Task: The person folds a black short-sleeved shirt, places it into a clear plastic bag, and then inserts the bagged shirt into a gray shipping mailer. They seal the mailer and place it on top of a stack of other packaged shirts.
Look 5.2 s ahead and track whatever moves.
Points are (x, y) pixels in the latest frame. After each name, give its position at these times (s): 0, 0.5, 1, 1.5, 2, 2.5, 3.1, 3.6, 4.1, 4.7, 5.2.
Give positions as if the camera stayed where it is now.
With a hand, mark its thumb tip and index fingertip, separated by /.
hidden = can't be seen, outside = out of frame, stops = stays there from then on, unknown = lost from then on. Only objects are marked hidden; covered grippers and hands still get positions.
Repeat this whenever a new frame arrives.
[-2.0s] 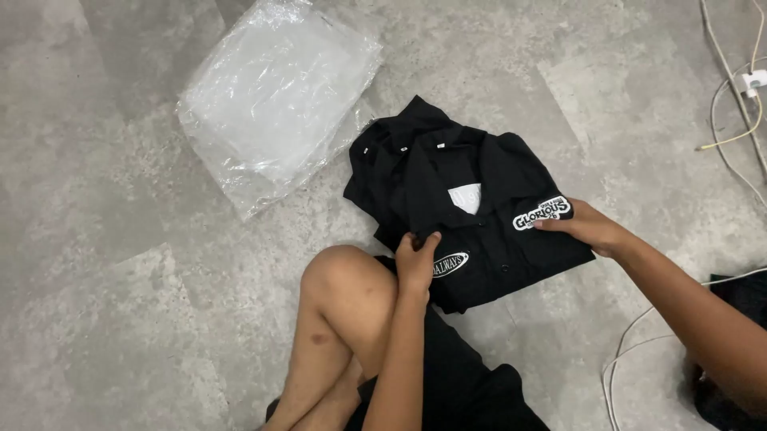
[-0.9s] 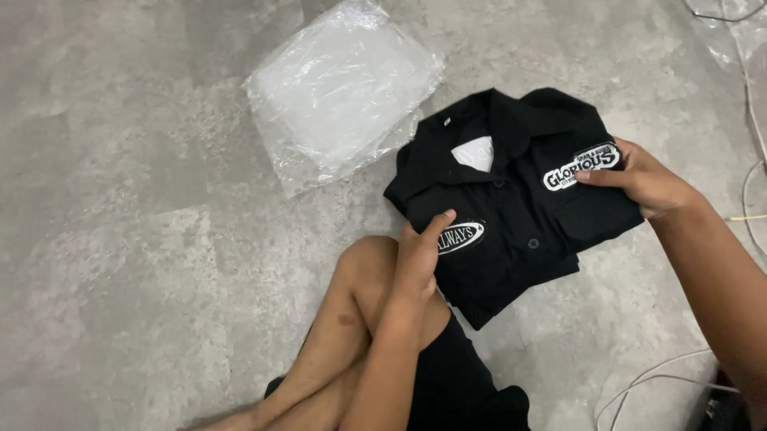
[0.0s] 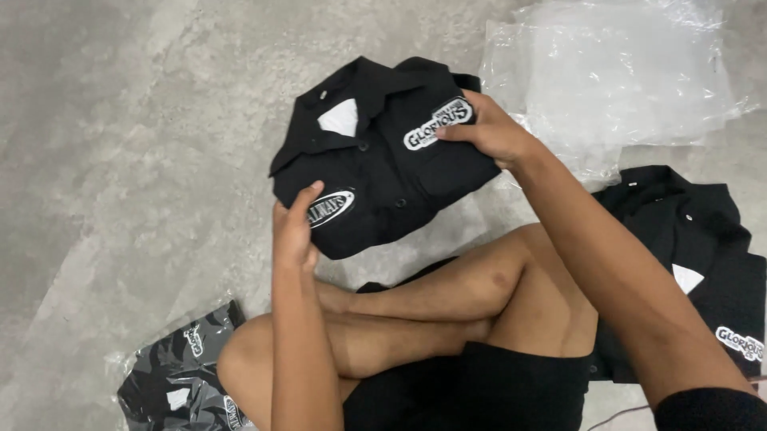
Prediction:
folded black shirt with white patches: (374, 160) (370, 199) (373, 199) (389, 190) (391, 198) (394, 195) (399, 190) (397, 183) (401, 183) (402, 172) (388, 194)
left hand: (322, 180)/(311, 173) (335, 226)/(318, 233) (338, 215)/(324, 210) (407, 239)/(412, 227) (338, 215)/(315, 202) (338, 152)/(324, 164) (351, 138)/(346, 139) (347, 127)/(343, 117) (365, 121)/(358, 120) (356, 110)/(336, 107) (329, 193)/(318, 195)
right hand: (431, 135)/(434, 108) (415, 203)/(419, 189) (407, 197)/(419, 177) (412, 169)/(409, 126) (399, 142)/(416, 107) (401, 167)/(413, 138) (414, 141)/(421, 121) (407, 114)/(397, 106) (399, 116)/(402, 113) (397, 103)/(415, 79) (411, 158)/(433, 145)

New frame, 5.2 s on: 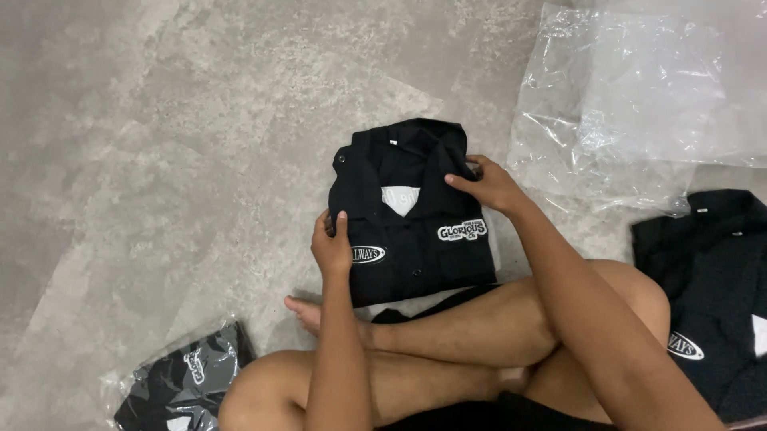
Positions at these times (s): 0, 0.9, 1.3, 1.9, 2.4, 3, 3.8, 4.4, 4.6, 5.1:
left hand: (343, 212)/(329, 212) (357, 228)/(330, 209) (378, 203)/(354, 176) (360, 189)/(346, 175) (378, 199)/(365, 174) (407, 142)/(415, 127) (407, 125)/(410, 118) (407, 121)/(409, 119) (399, 127)/(401, 125) (380, 143)/(376, 137)
right hand: (441, 179)/(464, 160) (436, 184)/(466, 150) (401, 212)/(402, 166) (432, 165)/(448, 153) (403, 193)/(413, 154) (417, 139)/(414, 131) (411, 143)/(410, 123) (407, 141)/(418, 120) (414, 136)/(410, 127) (406, 149)/(414, 130)

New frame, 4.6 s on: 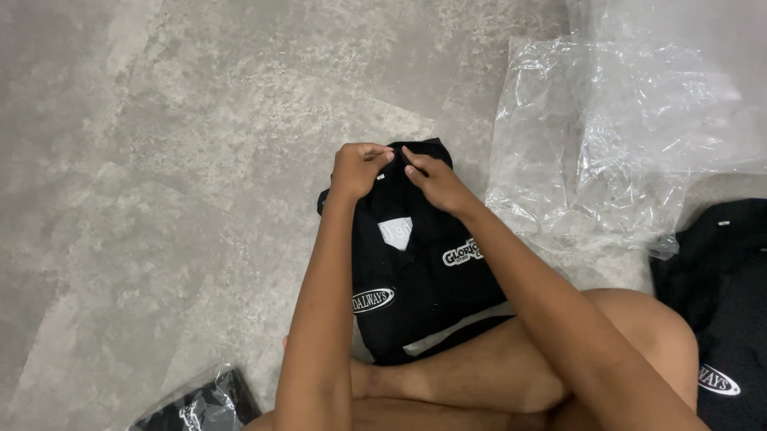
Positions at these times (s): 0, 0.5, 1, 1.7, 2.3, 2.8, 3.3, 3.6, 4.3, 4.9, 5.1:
left hand: (390, 154)/(392, 151) (370, 174)/(366, 167) (355, 171)/(352, 166) (410, 167)/(409, 160) (406, 170)/(400, 167) (410, 159)/(399, 158) (338, 236)/(332, 237) (341, 226)/(318, 218) (332, 219)/(321, 210) (378, 221)/(356, 190) (375, 231)/(340, 200)
right hand: (406, 166)/(402, 154) (398, 178)/(406, 156) (413, 165)/(404, 151) (414, 184)/(417, 173) (416, 200)/(409, 184) (421, 186)/(425, 154) (446, 203)/(462, 189) (435, 193)/(450, 174) (420, 186)/(431, 160) (405, 199)/(414, 155) (490, 148)/(520, 104)

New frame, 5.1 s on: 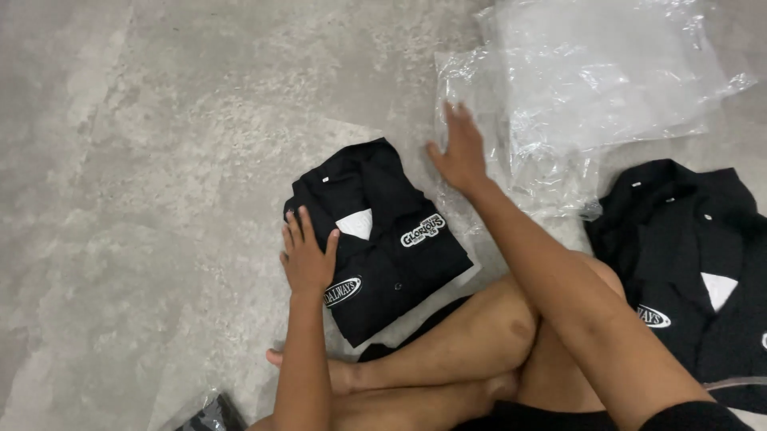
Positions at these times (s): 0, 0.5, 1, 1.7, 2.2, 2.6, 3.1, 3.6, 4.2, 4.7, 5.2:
folded black shirt with white patches: (374, 242) (372, 239) (373, 257) (369, 252) (370, 253) (374, 250) (398, 213) (396, 211) (434, 225) stops
clear plastic bag: (509, 138) (500, 140) (401, 130) (368, 203) (303, 231) (288, 237) (256, 259) (239, 257) (236, 271) (285, 260) (290, 250)
left hand: (337, 231)/(302, 208) (346, 268)/(306, 271) (316, 271)/(295, 264) (329, 265)/(331, 254) (262, 279)/(257, 274) (326, 284)/(295, 260) (301, 280)/(269, 275) (315, 280)/(286, 271) (292, 285)/(296, 284) (317, 287)/(322, 282) (361, 303)/(358, 295)
right hand: (429, 143)/(446, 102) (557, 144)/(585, 134) (382, 218)/(370, 201) (429, 173)/(433, 161) (394, 244)/(412, 201) (403, 236)/(421, 195) (455, 190)/(461, 187) (422, 228)/(431, 216) (367, 261)/(371, 240) (348, 266)/(347, 265) (345, 266)/(352, 256)

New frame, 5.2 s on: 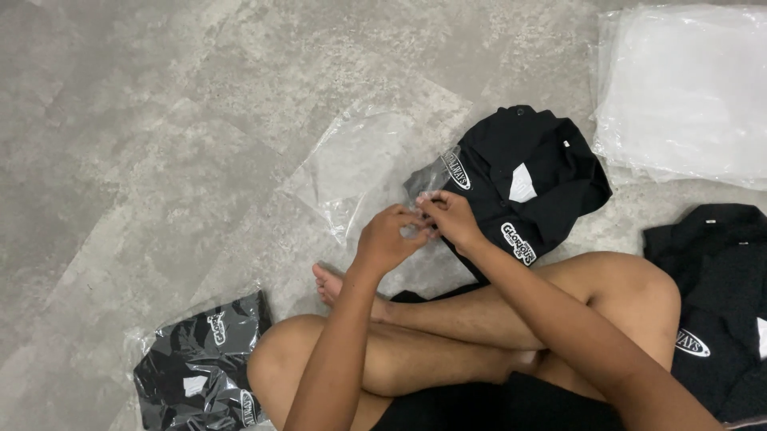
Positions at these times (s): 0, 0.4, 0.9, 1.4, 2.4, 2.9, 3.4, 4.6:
folded black shirt with white patches: (513, 189) (513, 189) (513, 189) (513, 189) (510, 191) (528, 191) stops
clear plastic bag: (366, 180) (366, 203) (359, 210) (353, 199) (348, 200) (345, 194) stops
left hand: (429, 232)/(425, 227) (386, 209)/(366, 193) (368, 208)/(343, 192) (389, 207)/(378, 180) (411, 215)/(394, 196) (384, 217)/(378, 195) (379, 218)/(377, 195) (445, 239)/(440, 232)
right hand: (417, 203)/(421, 200) (418, 220)/(421, 217) (442, 230)/(440, 223) (433, 213)/(435, 195) (465, 178)/(462, 159) (495, 178)/(513, 150) (487, 187)/(499, 126) (480, 183)/(501, 129)

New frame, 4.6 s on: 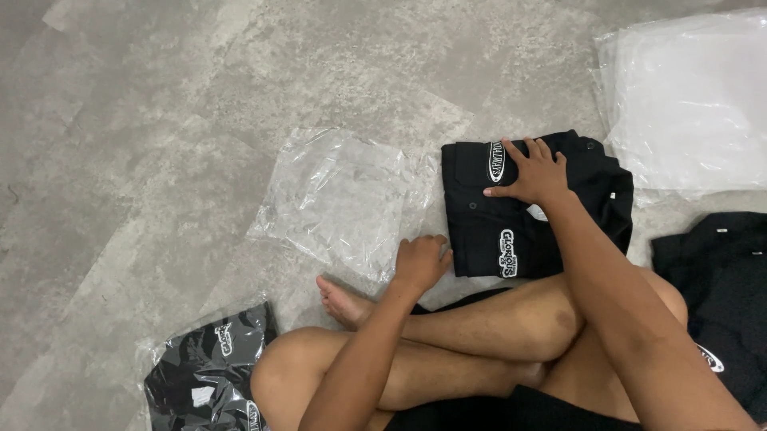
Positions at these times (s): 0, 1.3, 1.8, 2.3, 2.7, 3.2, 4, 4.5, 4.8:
folded black shirt with white patches: (535, 206) (535, 206) (535, 206) (535, 206) (535, 206) (537, 216) (508, 232) (517, 217) (517, 209)
clear plastic bag: (345, 204) (341, 205) (352, 148) (329, 115) (341, 161) (347, 163) (347, 163) (351, 165) (352, 167)
left hand: (449, 251)/(444, 244) (385, 163)/(400, 148) (346, 69)/(354, 68) (325, 203)/(325, 196) (339, 250)/(346, 216) (467, 253)/(447, 259) (437, 220)/(423, 212) (416, 209)/(399, 184) (393, 210)/(390, 205)
right hand: (484, 195)/(505, 141) (488, 193)/(505, 137) (487, 192)/(505, 139) (485, 193)/(507, 142) (485, 191)/(507, 142) (497, 188)/(503, 170) (449, 286)/(435, 223) (491, 226)/(467, 202) (494, 217)/(475, 194)

